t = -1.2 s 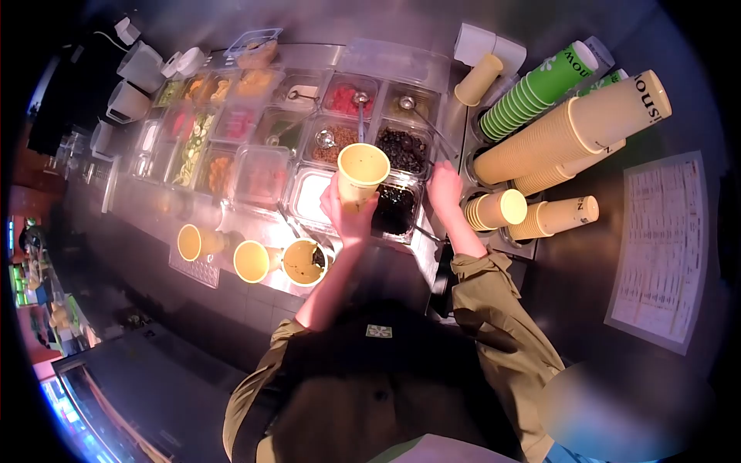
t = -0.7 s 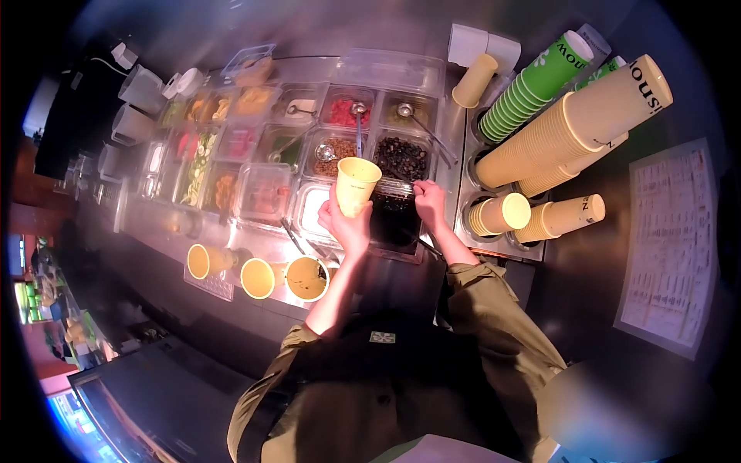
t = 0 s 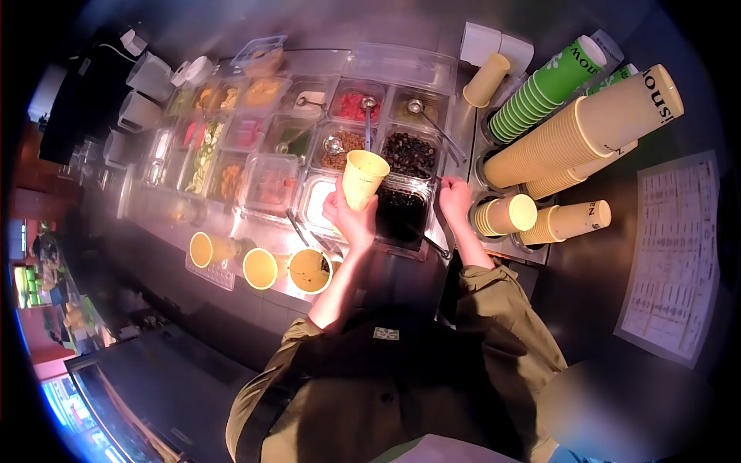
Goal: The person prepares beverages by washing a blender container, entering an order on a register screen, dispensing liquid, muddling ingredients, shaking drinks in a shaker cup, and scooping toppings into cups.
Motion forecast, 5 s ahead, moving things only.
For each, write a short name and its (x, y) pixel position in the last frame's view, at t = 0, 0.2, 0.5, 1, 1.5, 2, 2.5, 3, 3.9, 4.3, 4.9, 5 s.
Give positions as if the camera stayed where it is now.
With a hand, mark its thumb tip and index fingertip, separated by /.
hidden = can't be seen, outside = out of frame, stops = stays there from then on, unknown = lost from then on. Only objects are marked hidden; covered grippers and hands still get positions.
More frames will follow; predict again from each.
yellow paper cup: (364, 178) (370, 178) (371, 178) (370, 175) (395, 218) (378, 281) stops
yellow paper cup: (309, 270) (309, 270) (309, 270) (309, 270) (309, 270) (309, 270) (319, 246) (309, 265) (309, 248) (309, 249) (305, 276) (305, 276)
long metal topping spoon: (426, 169) (430, 171) (433, 174) (431, 162) (428, 167) (427, 173) (423, 186) (410, 186) hidden hidden hidden hidden
long metal topping spoon: hidden hidden hidden hidden (342, 237) (342, 237) (342, 237) (342, 237) (344, 211) (338, 219) (344, 205) (341, 207)
left hand: (373, 201)/(341, 177) (377, 202)/(346, 177) (377, 202)/(347, 175) (375, 201)/(347, 175) (397, 237)/(373, 209) (366, 307)/(350, 278) (337, 257)/(303, 235) (331, 275)/(299, 254) (329, 259)/(292, 248) (330, 260)/(295, 251) (378, 305)/(352, 276) (390, 295)/(361, 263)
right hand: (444, 180)/(442, 178) (450, 184)/(450, 182) (456, 188)/(454, 186) (458, 181)/(456, 175) (444, 174)/(442, 172) (445, 181)/(440, 176) (451, 201)/(447, 196) (440, 199)/(439, 190) (380, 204)/(374, 201) (389, 204)/(382, 203) (378, 194)/(373, 197) (380, 194)/(374, 196)

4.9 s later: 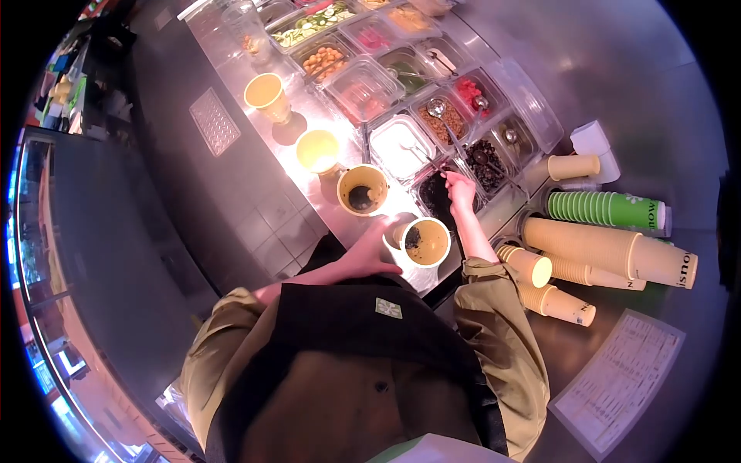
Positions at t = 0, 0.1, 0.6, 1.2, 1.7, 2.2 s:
yellow paper cup: (425, 242) (427, 242) (430, 201) (328, 262) (148, 164) (137, 75)
yellow paper cup: (362, 190) (362, 190) (362, 190) (362, 190) (390, 250) (173, 91)
long metal topping spoon: (425, 160) (425, 160) (455, 232) hidden hidden hidden
left hand: (399, 263)/(396, 221) (417, 260)/(415, 217) (435, 225)/(409, 186) (333, 288)/(332, 237) (158, 186)/(157, 158) (140, 85)/(144, 75)
right hand: (449, 174)/(443, 173) (455, 175)/(448, 173) (507, 243)/(499, 233) (433, 188)/(454, 150) (374, 235)/(388, 240) (171, 97)/(182, 89)

